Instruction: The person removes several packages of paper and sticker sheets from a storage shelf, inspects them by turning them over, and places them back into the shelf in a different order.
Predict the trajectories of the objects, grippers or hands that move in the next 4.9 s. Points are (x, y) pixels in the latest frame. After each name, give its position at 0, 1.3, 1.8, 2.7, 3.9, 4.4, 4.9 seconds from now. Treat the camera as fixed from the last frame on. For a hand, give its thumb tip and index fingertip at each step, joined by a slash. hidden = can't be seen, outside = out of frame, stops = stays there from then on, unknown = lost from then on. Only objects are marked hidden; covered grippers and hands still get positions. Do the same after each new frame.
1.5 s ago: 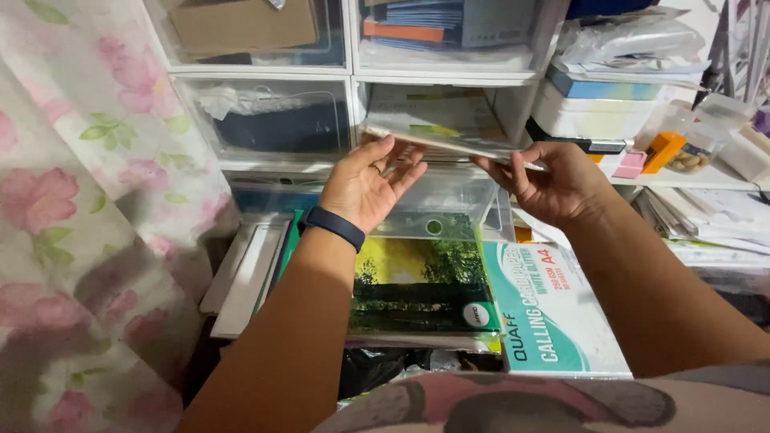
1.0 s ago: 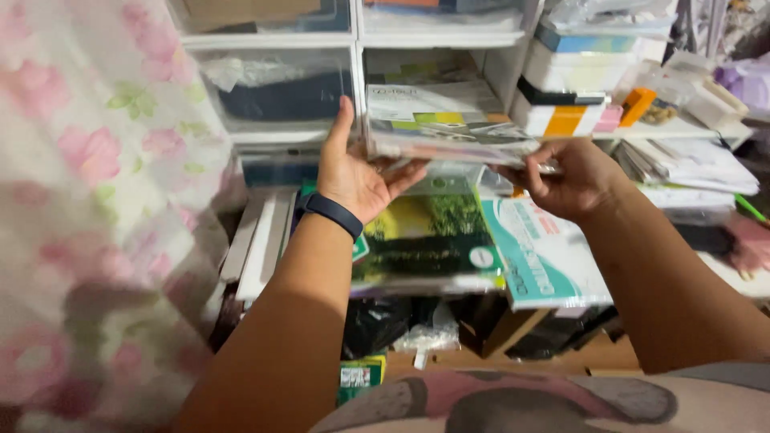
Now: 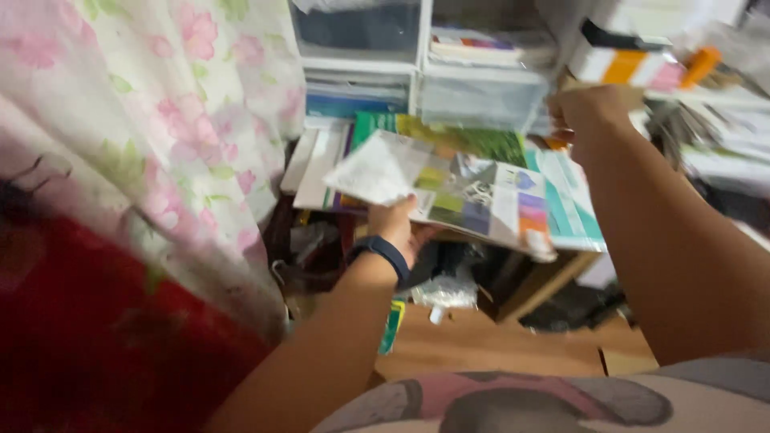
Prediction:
i-tech vinyl sticker pack with colorful squares: (445, 190) (480, 187) stops
stack of i-tech vinyl sticker packs: (487, 48) (496, 40) (535, 83) (577, 373) (523, 111) (527, 50) (474, 36)
left hand: (415, 196)/(418, 189) (440, 75)/(455, 102) (425, 74)/(475, 89) (507, 192)/(516, 191) (464, 103)/(457, 82) (443, 25)/(463, 30) (433, 59)/(430, 62)
right hand: (556, 103)/(555, 105) (503, 39)/(494, 38) (555, 104)/(547, 106) (713, 412)/(655, 363) (520, 188)/(508, 181) (529, 90)/(526, 87) (507, 53)/(508, 57)

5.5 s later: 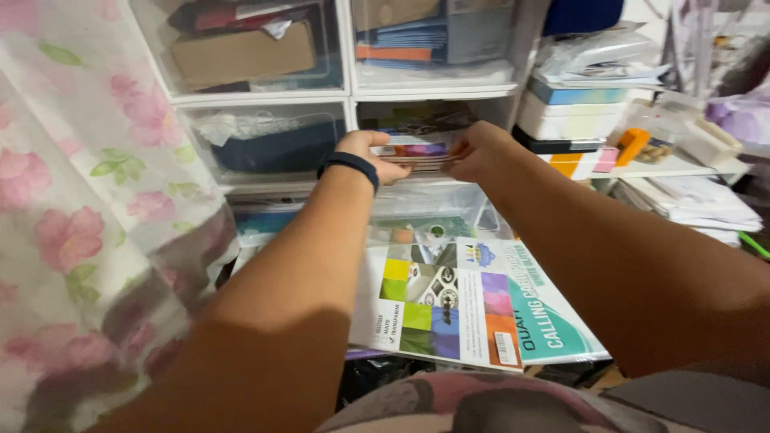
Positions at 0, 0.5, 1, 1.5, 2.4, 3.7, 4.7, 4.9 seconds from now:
i-tech vinyl sticker pack with colorful squares: (431, 295) (425, 291) (422, 302) (399, 364) (419, 365) outside (455, 230) (446, 209)
stack of i-tech vinyl sticker packs: (419, 142) (433, 178) stops
left hand: (384, 137)/(394, 148) (334, 241)/(335, 240) (399, 346)/(404, 361) (396, 426)/(373, 364) outside/(294, 316) (423, 335)/(434, 275) (391, 219)/(400, 226) (391, 241)/(394, 243)
right hand: (462, 135)/(461, 138) (509, 299)/(516, 305) (503, 319)/(518, 318) (524, 428)/(519, 415) outside/(572, 419) outside (508, 257)/(488, 256) (492, 232)/(476, 234)

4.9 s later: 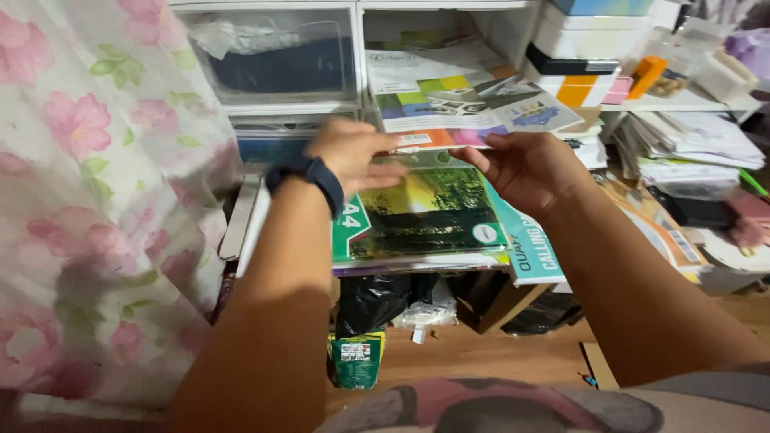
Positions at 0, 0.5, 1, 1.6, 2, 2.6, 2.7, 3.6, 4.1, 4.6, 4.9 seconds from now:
i-tech vinyl sticker pack with colorful squares: (457, 99) (428, 54) (441, 69) stops
green A4 photo paper pack with forest picture: (415, 210) (415, 210) (404, 202) (399, 209) (396, 221) (395, 286) (402, 281) (458, 199) (517, 301) (534, 288) (525, 284)
green A4 photo paper pack with forest picture: hidden hidden hidden hidden hidden (394, 268) (394, 268) (394, 268) (394, 268) (411, 228) (401, 211)
left hand: (402, 136)/(403, 142) (345, 135)/(350, 142) (377, 188)/(352, 180) (402, 228)/(378, 195) (310, 254)/(249, 262) (371, 316)/(332, 268) (352, 313)/(332, 271) (405, 281)/(405, 252) (411, 316)/(416, 299) (339, 248)/(303, 257) (330, 248)/(289, 260)
right hand: (495, 134)/(479, 139) (449, 77)/(440, 81) (488, 87)/(489, 94) (458, 228)/(499, 233) (459, 264)/(499, 259) (470, 365)/(455, 340) (493, 358)/(478, 328) (520, 237)/(520, 209) (680, 298)/(649, 272) (684, 366)/(676, 321) (672, 348)/(655, 303)

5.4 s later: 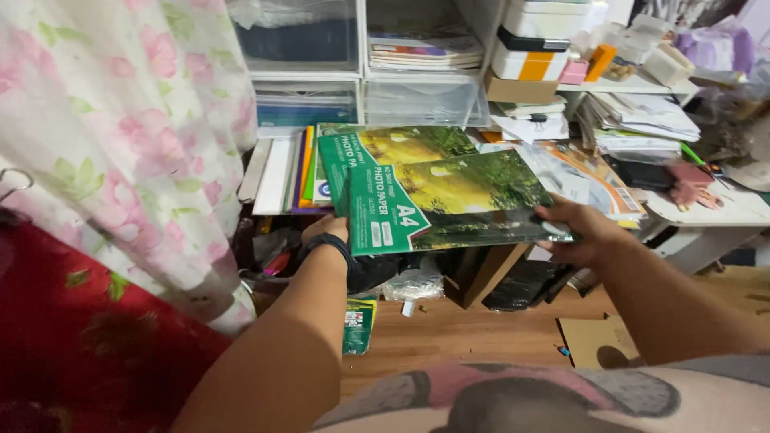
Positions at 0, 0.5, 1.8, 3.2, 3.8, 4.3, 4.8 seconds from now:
green A4 photo paper pack with forest picture: (451, 202) (406, 204) (468, 188) (419, 50) (408, 50) (419, 47) (419, 47)
green A4 photo paper pack with forest picture: (403, 154) (393, 192) (449, 193) (416, 52) (406, 55) (416, 65) (416, 65)
green Quaff vinyl inkjet sticker pack: (327, 180) (327, 180) (327, 180) (327, 180) (327, 180) (327, 180) (387, 183)
left hand: (350, 205)/(344, 216) (324, 212)/(333, 213) (303, 135)/(353, 141) (383, 70)/(385, 73) (389, 84)/(384, 78) (325, 105)/(323, 123) (341, 203)/(298, 191)
right hand: (541, 210)/(540, 196) (479, 194)/(483, 186) (573, 182)/(561, 189) (422, 52)/(413, 60) (412, 59)/(412, 66) (455, 88)/(463, 98) (455, 200)/(479, 202)

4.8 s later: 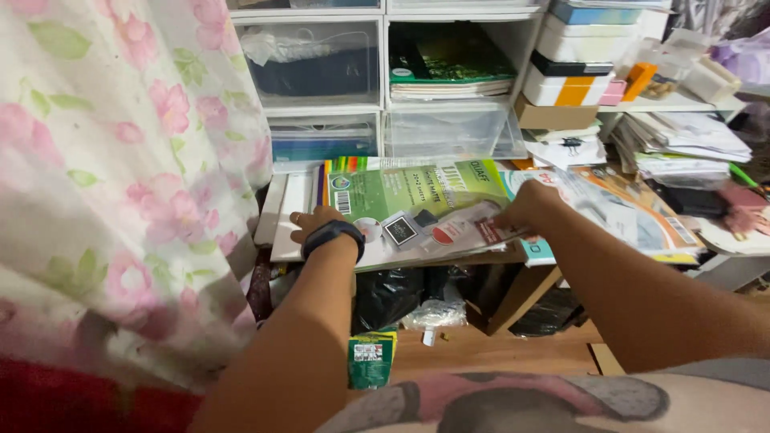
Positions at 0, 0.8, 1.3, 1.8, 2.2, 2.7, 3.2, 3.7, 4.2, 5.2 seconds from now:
green Quaff vinyl inkjet sticker pack: (421, 210) (469, 223) (481, 185) (480, 193) (467, 194) (441, 196) (435, 200) (468, 201) (537, 251) outside
left hand: (371, 233)/(324, 220) (408, 283)/(410, 263) (428, 261)/(433, 249) (420, 264)/(423, 245) (406, 262)/(408, 243) (380, 255)/(383, 239) (373, 254)/(377, 236) (364, 289)/(368, 274) (386, 332)/(368, 324) outside/(488, 389)
right hand: (494, 225)/(520, 226) (594, 136)/(588, 126) (543, 183)/(546, 157) (543, 188)/(546, 168) (532, 191)/(534, 171) (506, 193)/(512, 179) (502, 191)/(507, 173) (530, 207)/(533, 184) (595, 234)/(586, 195) outside

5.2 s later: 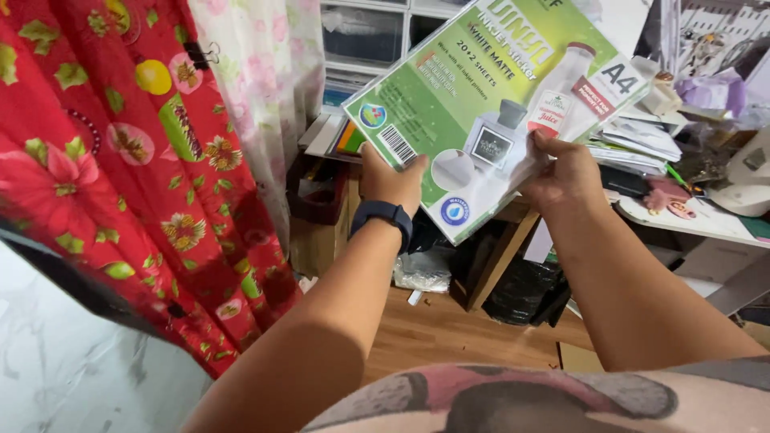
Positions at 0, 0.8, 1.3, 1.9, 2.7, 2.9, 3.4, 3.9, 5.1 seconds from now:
green Quaff vinyl inkjet sticker pack: (499, 102) (438, 107) (433, 154) (469, 145) (540, 184) (521, 166) (518, 146) stops
white and lime glossy photo paper pack: (353, 136) (353, 136) (353, 136) (353, 136) (353, 136) (353, 136) (400, 111) (389, 94) (406, 3)
left hand: (423, 157)/(385, 138) (364, 107)/(361, 85) (423, 184)/(429, 179) (442, 153)/(450, 152) (411, 165)/(411, 175) (404, 163)/(404, 171) (402, 171)/(402, 176) (400, 156)/(397, 159) (404, 127)/(422, 127)
right hand: (537, 139)/(540, 127) (553, 144)/(555, 127) (568, 105)/(587, 99) (546, 155)/(541, 162) (558, 201)/(558, 207) (511, 187)/(517, 197) (451, 166)/(467, 174) (461, 154)/(456, 154) (530, 68)/(539, 46)

